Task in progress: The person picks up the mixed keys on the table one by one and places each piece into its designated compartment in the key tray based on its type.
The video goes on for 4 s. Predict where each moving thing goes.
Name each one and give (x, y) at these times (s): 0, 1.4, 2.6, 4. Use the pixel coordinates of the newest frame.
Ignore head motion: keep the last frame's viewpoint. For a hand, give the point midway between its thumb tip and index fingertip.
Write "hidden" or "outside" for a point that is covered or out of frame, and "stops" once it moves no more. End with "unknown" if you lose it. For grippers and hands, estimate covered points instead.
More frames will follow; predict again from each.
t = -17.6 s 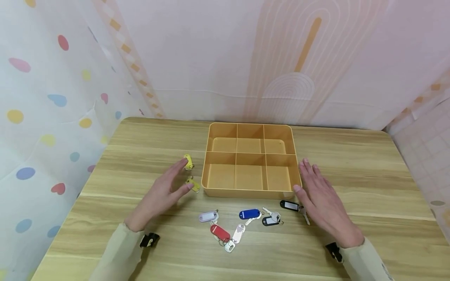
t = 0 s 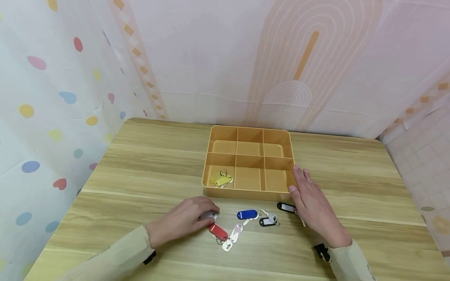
key with lavender tag: (210, 216) (213, 219) (224, 203) hidden
left hand: (207, 214) (207, 215) (219, 199) unknown

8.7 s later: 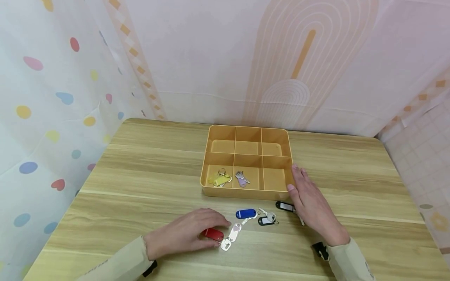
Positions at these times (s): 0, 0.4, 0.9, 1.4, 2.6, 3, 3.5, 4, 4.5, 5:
key with red tag: (214, 235) (213, 234) (213, 235) (212, 233) (217, 231) (218, 226) (216, 220) (215, 214) (213, 205) hidden
left hand: (215, 234) (215, 238) (213, 240) (212, 238) (211, 228) (210, 223) (208, 218) (205, 213) (204, 203) unknown

